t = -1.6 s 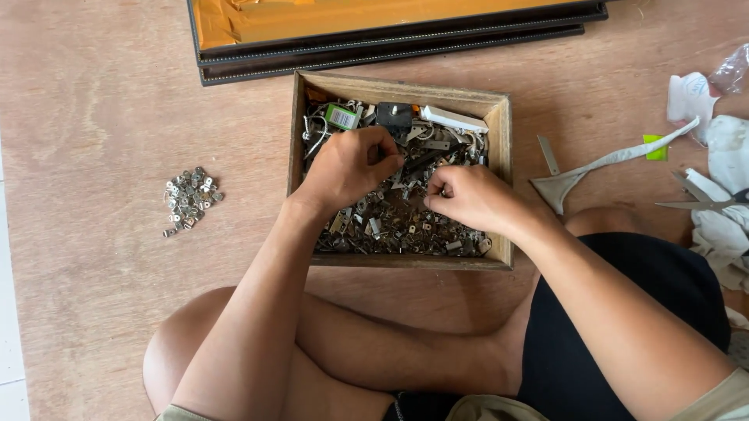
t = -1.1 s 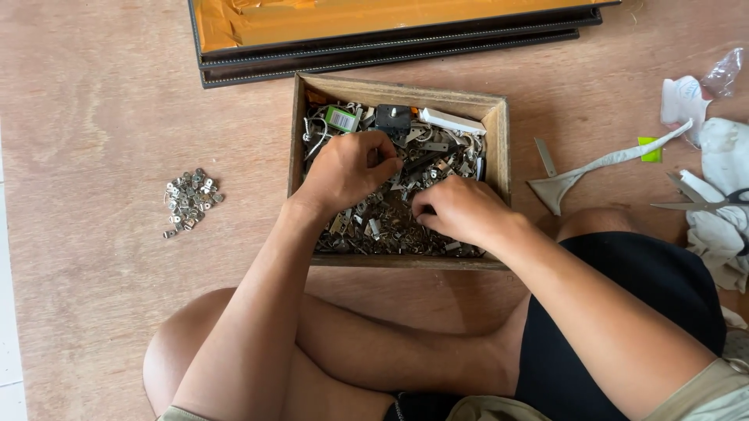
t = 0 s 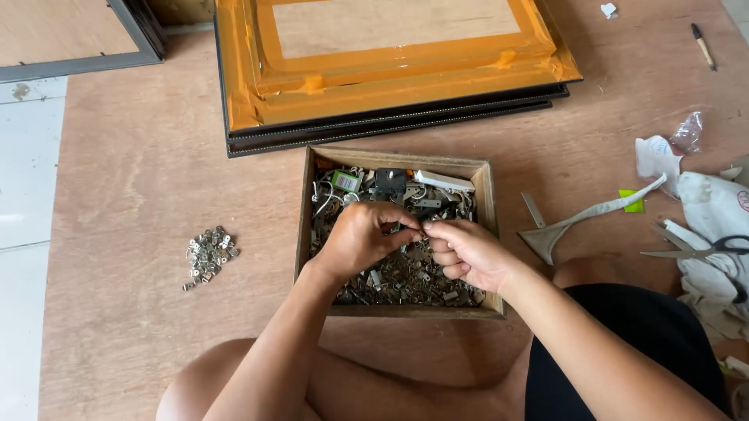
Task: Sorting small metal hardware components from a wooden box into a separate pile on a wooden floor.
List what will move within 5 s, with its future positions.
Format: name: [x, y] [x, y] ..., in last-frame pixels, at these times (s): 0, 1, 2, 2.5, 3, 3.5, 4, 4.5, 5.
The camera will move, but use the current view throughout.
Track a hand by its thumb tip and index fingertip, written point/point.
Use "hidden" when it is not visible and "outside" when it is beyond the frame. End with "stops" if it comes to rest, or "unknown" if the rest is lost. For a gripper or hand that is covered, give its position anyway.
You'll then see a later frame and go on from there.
left hand: [415, 231]/[416, 225] [418, 227]/[421, 222] [419, 228]/[421, 221] [417, 235]/[420, 231] [420, 231]/[422, 221] [416, 238]/[417, 230] [401, 221]/[400, 214] [398, 220]/[396, 209] [398, 224]/[402, 213]
right hand: [425, 230]/[437, 238] [429, 227]/[422, 232] [429, 232]/[416, 231] [430, 240]/[421, 243] [429, 235]/[414, 233] [427, 238]/[426, 243] [416, 241]/[414, 244] [407, 289]/[412, 281] [420, 262]/[423, 264]

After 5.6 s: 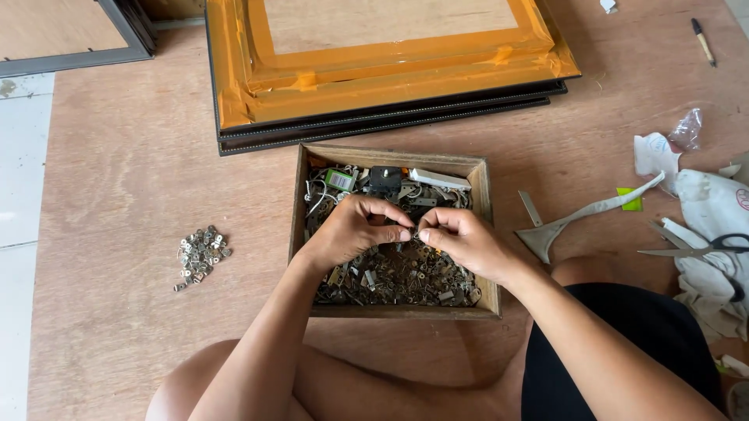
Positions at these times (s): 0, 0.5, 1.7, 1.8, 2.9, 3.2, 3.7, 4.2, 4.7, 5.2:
small metal hanger clip: [414, 234] [415, 232] [414, 225] [413, 222] [411, 225] [410, 227] [408, 227] [401, 211] hidden hidden
left hand: [408, 237]/[411, 225] [411, 236]/[413, 225] [411, 232]/[412, 214] [410, 232]/[411, 214] [410, 226]/[411, 226] [409, 227]/[407, 228] [406, 230]/[404, 229] [392, 207]/[398, 216] [384, 196]/[390, 209] [381, 194]/[385, 210]
right hand: [424, 234]/[417, 240] [420, 232]/[417, 236] [415, 224]/[406, 222] [417, 222]/[408, 222] [418, 228]/[412, 226] [413, 227]/[409, 225] [410, 228]/[409, 227] [423, 212]/[417, 215] [427, 208]/[423, 224] [412, 271]/[411, 267]

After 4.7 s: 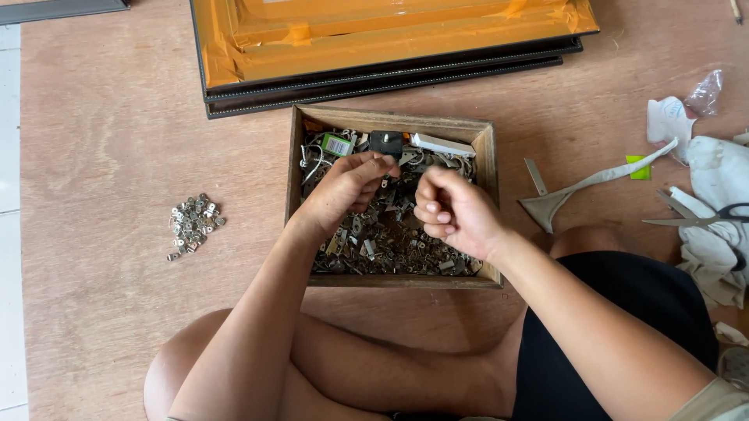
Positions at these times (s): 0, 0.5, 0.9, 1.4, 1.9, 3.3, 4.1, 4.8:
left hand: [387, 161]/[394, 174] [385, 158]/[389, 176] [386, 161]/[392, 179] [386, 161]/[393, 178] [384, 162]/[390, 179] [392, 171]/[398, 177] [409, 206]/[407, 205] [409, 223]/[405, 227]
right hand: [432, 174]/[429, 191] [415, 239]/[414, 236] [399, 253]/[394, 238] [423, 239]/[417, 230] [429, 238]/[424, 232] [411, 224]/[411, 222] [418, 196]/[423, 209] [415, 212]/[413, 220]

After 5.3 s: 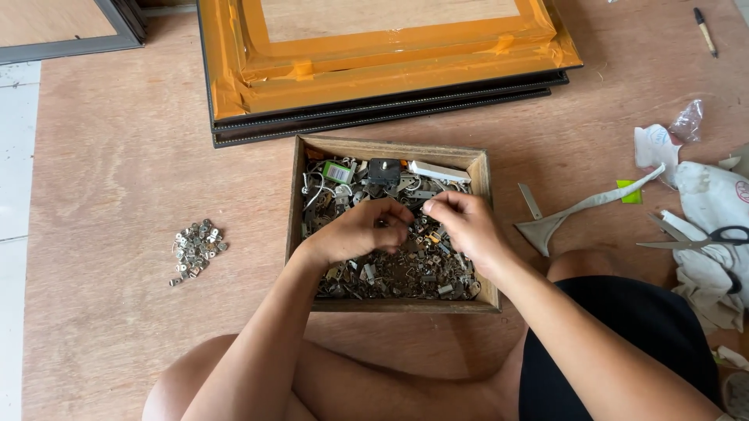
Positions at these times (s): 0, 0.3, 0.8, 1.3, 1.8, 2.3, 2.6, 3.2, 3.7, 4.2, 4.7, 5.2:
small metal hanger clip: hidden hidden [387, 225] [408, 214] [412, 216] [411, 215] [414, 213] [410, 208] [408, 209] [405, 214] hidden hidden
left hand: [404, 243]/[411, 227] [391, 233]/[415, 215] [396, 207]/[402, 208] [403, 220]/[407, 213] [414, 227]/[408, 216] [412, 226]/[408, 216] [412, 221]/[410, 213] [407, 215]/[405, 209] [406, 215]/[401, 207] [398, 218]/[384, 201] [397, 198]/[388, 196] [384, 186]/[406, 202]
right hand: [427, 207]/[424, 215] [429, 205]/[424, 210] [426, 208]/[420, 213] [426, 207]/[421, 211] [415, 213]/[413, 217] [414, 212]/[413, 217] [417, 209]/[417, 219] [411, 208]/[407, 203] [416, 210]/[410, 199] [417, 216]/[406, 210] [420, 208]/[414, 210] [439, 195]/[427, 203]

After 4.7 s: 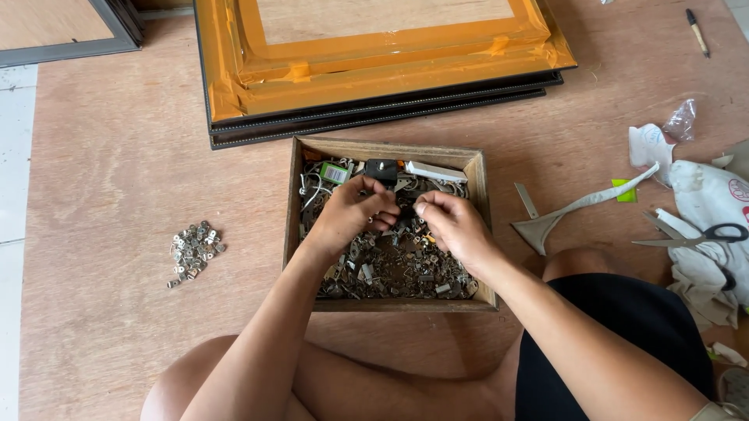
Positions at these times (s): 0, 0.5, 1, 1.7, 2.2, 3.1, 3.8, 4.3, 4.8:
small brass-toned hanger clip: hidden [394, 220] [391, 228] [407, 202] [400, 200] [397, 208] stops
left hand: [395, 198]/[386, 196] [382, 186]/[404, 202] [382, 213]/[399, 198] [406, 209]/[400, 199] [399, 208]/[396, 199] [393, 217]/[393, 207] stops
right hand: [419, 208]/[412, 210] [437, 195]/[425, 203] [401, 218]/[402, 211] [413, 204]/[408, 209] [405, 206]/[398, 210] [405, 259]/[404, 250] [406, 268]/[408, 262] stops

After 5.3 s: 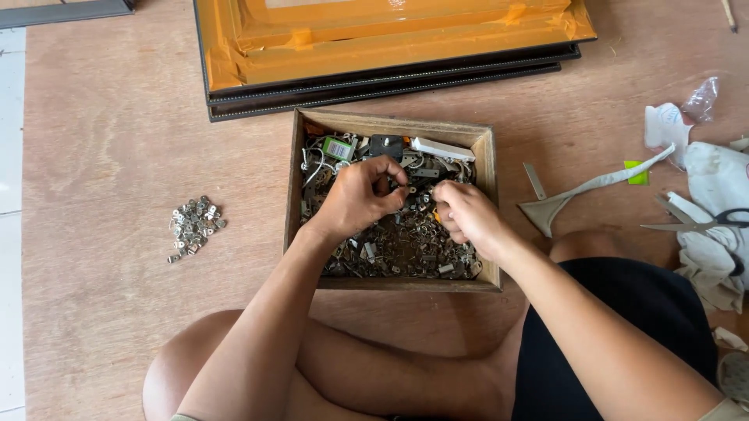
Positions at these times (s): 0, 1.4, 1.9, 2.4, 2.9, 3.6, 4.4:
right hand: [438, 192]/[434, 204] [429, 184]/[421, 184] [424, 180]/[421, 179] [421, 178]/[416, 175] [414, 187]/[413, 176] [414, 189]/[413, 180] [411, 199]/[404, 192]

